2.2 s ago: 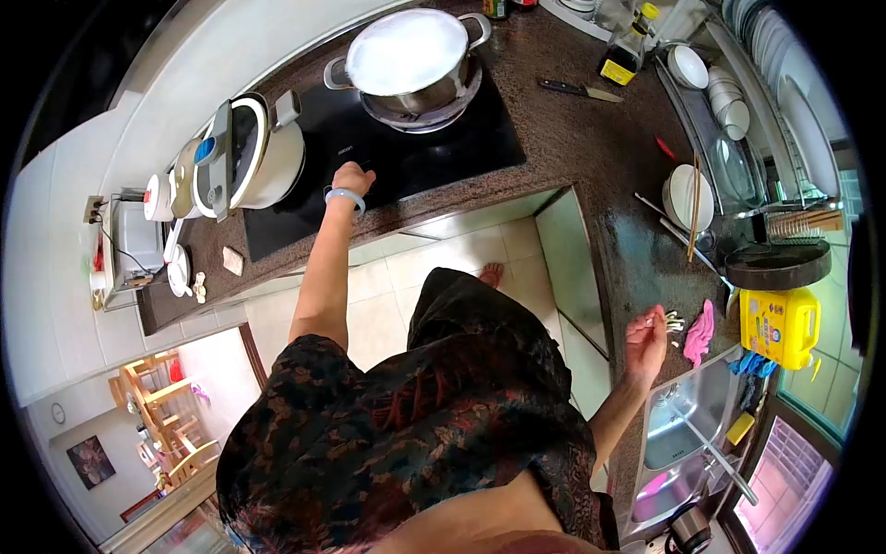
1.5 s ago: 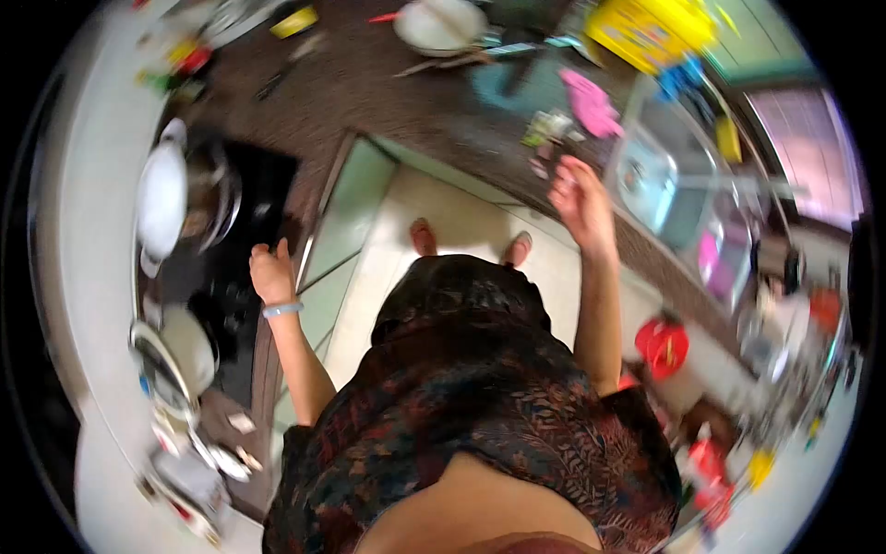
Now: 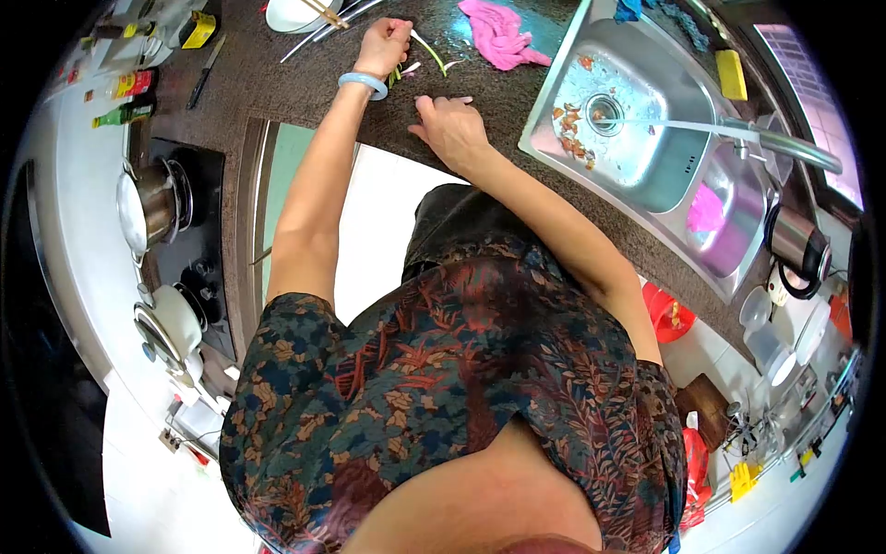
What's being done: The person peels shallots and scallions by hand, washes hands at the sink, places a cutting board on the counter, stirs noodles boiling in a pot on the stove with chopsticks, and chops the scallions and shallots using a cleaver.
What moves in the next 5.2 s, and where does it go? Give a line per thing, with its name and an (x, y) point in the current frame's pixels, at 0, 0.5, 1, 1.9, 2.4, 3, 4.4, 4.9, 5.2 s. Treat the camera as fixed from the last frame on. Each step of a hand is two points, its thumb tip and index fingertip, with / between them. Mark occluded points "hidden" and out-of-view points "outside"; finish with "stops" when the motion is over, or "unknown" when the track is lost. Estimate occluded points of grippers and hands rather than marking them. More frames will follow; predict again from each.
pink cloth: (498, 36) (498, 36) (498, 36) (498, 36) (498, 36) (498, 36) (326, 51) (312, 69) (312, 69)
bunch of scallions and shallots: (396, 71) (402, 69) (418, 77) (492, 98) (664, 134) hidden (671, 140) (661, 141) (648, 151)
single scallion stalk: (431, 51) (431, 51) (431, 51) (431, 51) (431, 51) (431, 51) (431, 51) (426, 65) (423, 80)
left hand: (408, 23)/(406, 31) (419, 66)/(404, 63) (436, 81)/(415, 68) (494, 38)/(486, 51) (662, 80)/(663, 94) (654, 111)/(646, 92) (341, 64)/(309, 51) (397, 69)/(401, 61) (411, 99)/(404, 89)
right hand: (415, 129)/(431, 114) (435, 129)/(438, 124) (456, 103)/(461, 96) (660, 102)/(655, 100) (695, 123)/(688, 120) (651, 103)/(620, 84) (684, 109)/(677, 114) (681, 105)/(673, 116) (663, 111)/(656, 120)

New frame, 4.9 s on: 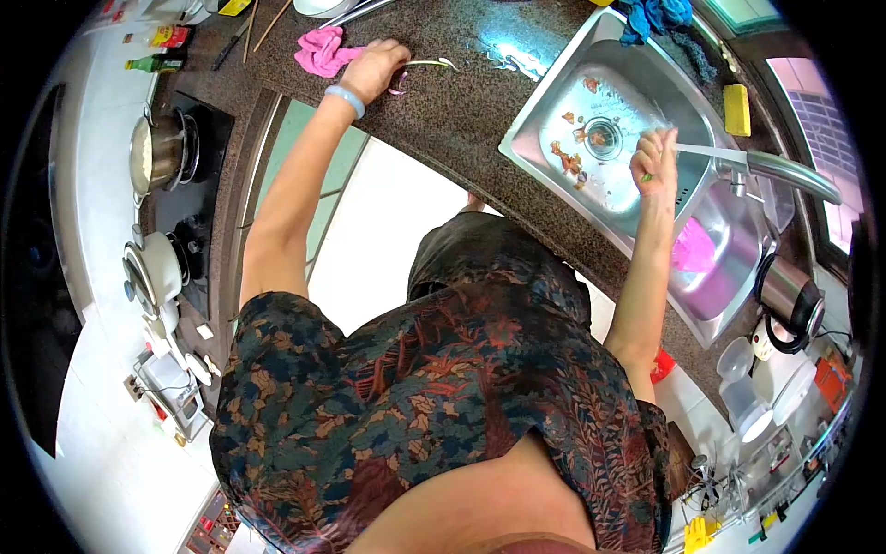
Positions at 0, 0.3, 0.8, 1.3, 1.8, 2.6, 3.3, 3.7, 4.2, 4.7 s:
bunch of scallions and shallots: (649, 163) (635, 171) (574, 135) (496, 100) (567, 118) (655, 154) (668, 166) (681, 223) (688, 293) (671, 268)
single scallion stalk: (426, 62) (420, 75) (423, 70) (399, 52) (481, 56) (679, 131) (689, 151) hidden hidden hidden
metal faucet lever: (756, 200) (756, 200) (756, 200) (756, 200) (756, 200) (756, 200) (756, 200) (756, 200) (752, 182) (774, 216)
left hand: (400, 63)/(406, 56) (407, 91)/(402, 81) (399, 87)/(399, 83) (397, 74)/(393, 71) (474, 81)/(473, 75) (398, 87)/(396, 83) (665, 161)/(661, 162) (719, 198)/(727, 189) (750, 192)/(749, 188) (701, 213)/(705, 182)
right hand: (676, 130)/(665, 139) (656, 134)/(647, 142) (450, 62)/(456, 58) (453, 64)/(460, 78) (469, 59)/(469, 78) (670, 125)/(661, 129) (677, 159)/(667, 162) (704, 199)/(695, 199) (703, 284)/(693, 289) (690, 236)/(679, 238)

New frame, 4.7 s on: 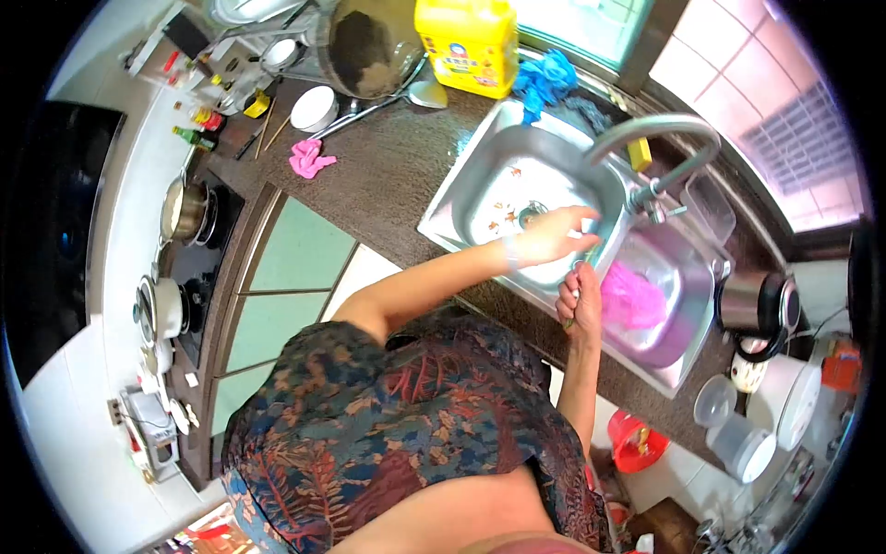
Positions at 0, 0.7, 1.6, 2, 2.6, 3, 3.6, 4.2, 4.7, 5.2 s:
round wooden cutting board: (370, 44) (370, 44) (379, 33) (363, 37) (298, 88) (353, 154) (360, 156) (379, 151) (377, 151) (365, 149)
bunch of scallions and shallots: (574, 301) (421, 122) hidden hidden outside (489, 138) (491, 157) (487, 165) stops
left hand: (592, 240)/(592, 212) (341, 95)/(379, 102) (373, 79)/(390, 77) (371, 78)/(383, 77) (326, 117)/(352, 123) (342, 174)/(357, 175) (345, 171)/(355, 174) (348, 158)/(343, 173) (360, 162)/(339, 145) (444, 254)/(457, 205)
right hand: (585, 265)/(577, 271) (418, 95)/(411, 102) outside outside (394, 5)/(427, 3) (475, 140)/(480, 130) (480, 156)/(483, 148) (480, 165)/(476, 165) stops

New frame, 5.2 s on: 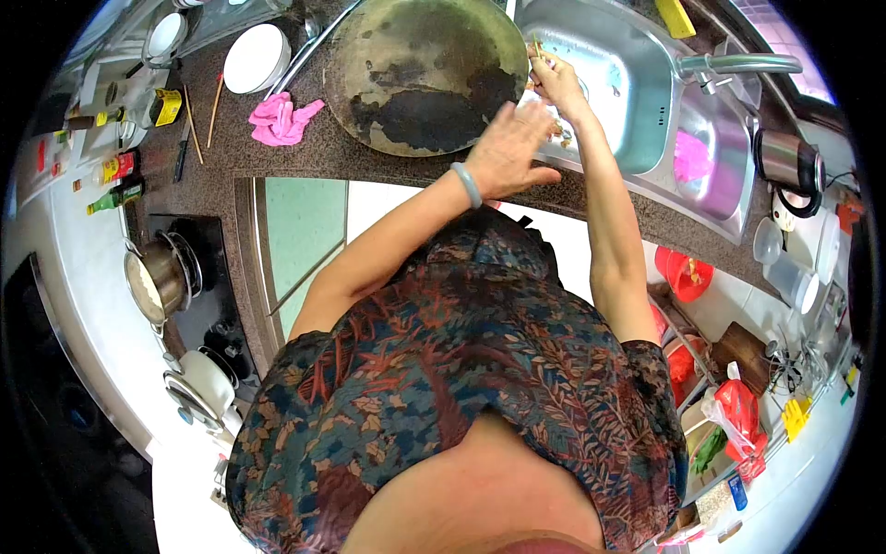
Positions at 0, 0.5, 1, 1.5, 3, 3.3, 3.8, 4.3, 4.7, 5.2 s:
bunch of scallions and shallots: (537, 58) (595, 111) (619, 141) (619, 147) (605, 163) (600, 156) (571, 102) (371, 45) (391, 84) (437, 67)
left hand: (557, 175)/(551, 112) (472, 68)/(430, 19) (456, 38)/(420, 0) (531, 120)/(529, 84) (433, 31)/(427, 23) (455, 109)/(449, 82) (452, 104)/(456, 93) (426, 174)/(434, 163) (437, 195)/(441, 184) (448, 166)/(455, 155)
right hand: (533, 58)/(520, 53) (590, 85)/(576, 77) (621, 115)/(607, 103) (622, 124)/(609, 110) (606, 139)/(594, 121) (602, 129)/(590, 112) (558, 78)/(543, 63) (373, 50)/(385, 45) (386, 91)/(400, 65) (455, 69)/(426, 36)

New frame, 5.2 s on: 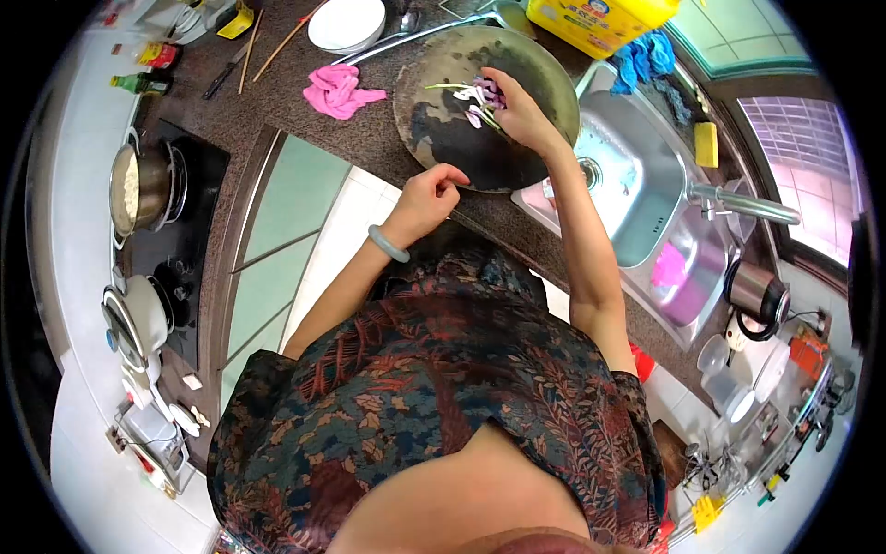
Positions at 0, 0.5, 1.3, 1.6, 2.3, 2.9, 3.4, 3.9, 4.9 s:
wooden chopstick: (282, 46) (282, 46) (282, 46) (282, 46) (282, 46) (282, 41) (260, 52) (139, 92) (114, 169)
wooden chopstick: (251, 51) (251, 51) (251, 51) (251, 51) (251, 51) (251, 51) (251, 51) (142, 88) (113, 164)
left hand: (454, 187)/(464, 181) (466, 191)/(473, 186) (552, 267)/(561, 243) (497, 258)/(524, 236) (285, 257)/(286, 247) (254, 233)/(253, 224) (240, 222)/(239, 216) (227, 244)/(229, 241) (219, 266)/(220, 262)
right hand: (494, 109)/(483, 72) (518, 101)/(504, 70) (570, 128)/(555, 141) (525, 150)/(523, 136) (284, 157)/(279, 147) (275, 62)/(271, 59) (251, 72)/(251, 69) (133, 88)/(131, 86) (105, 165)/(115, 165)

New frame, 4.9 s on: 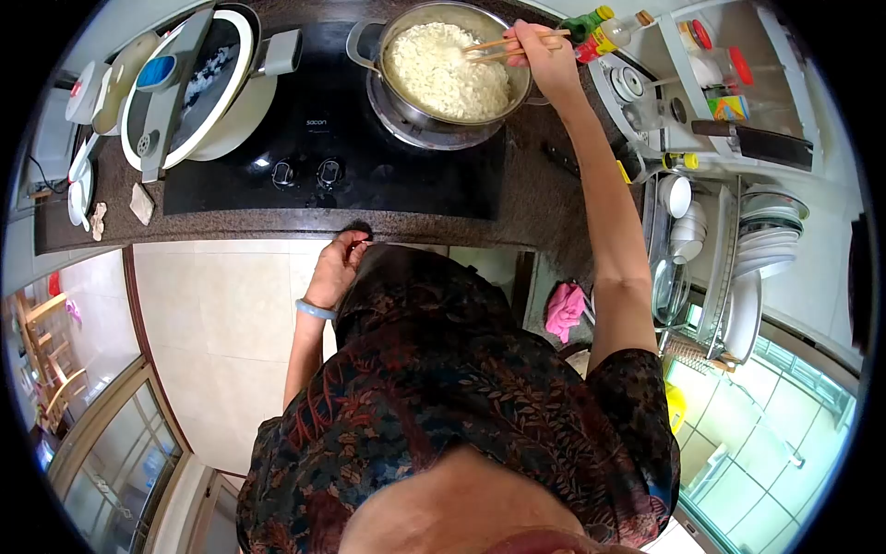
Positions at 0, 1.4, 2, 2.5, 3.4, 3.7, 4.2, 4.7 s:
wooden chopstick: (515, 53) (501, 73) (494, 58) (550, 78) (519, 66) (511, 85) (534, 103) (554, 118)
wooden chopstick: (515, 40) (498, 58) (494, 51) (549, 57) (514, 47) (507, 66) (536, 80) (560, 94)
white noodles: (447, 69) (446, 73) (446, 72) (450, 74) (449, 81) (444, 88) (459, 86) (459, 86)
left hand: (364, 246)/(364, 239) (371, 251)/(371, 246) (367, 247)/(367, 240) (363, 252)/(362, 242) (315, 217)/(314, 210) (328, 181)/(314, 182) (341, 161)/(321, 180) (337, 156)/(334, 183)
right hand: (519, 27)/(505, 35) (494, 48)/(489, 53) (498, 42)/(488, 48) (569, 45)/(556, 50) (525, 42)/(512, 40) (512, 63)/(503, 59) (565, 88)/(548, 79) (616, 121)/(595, 105)

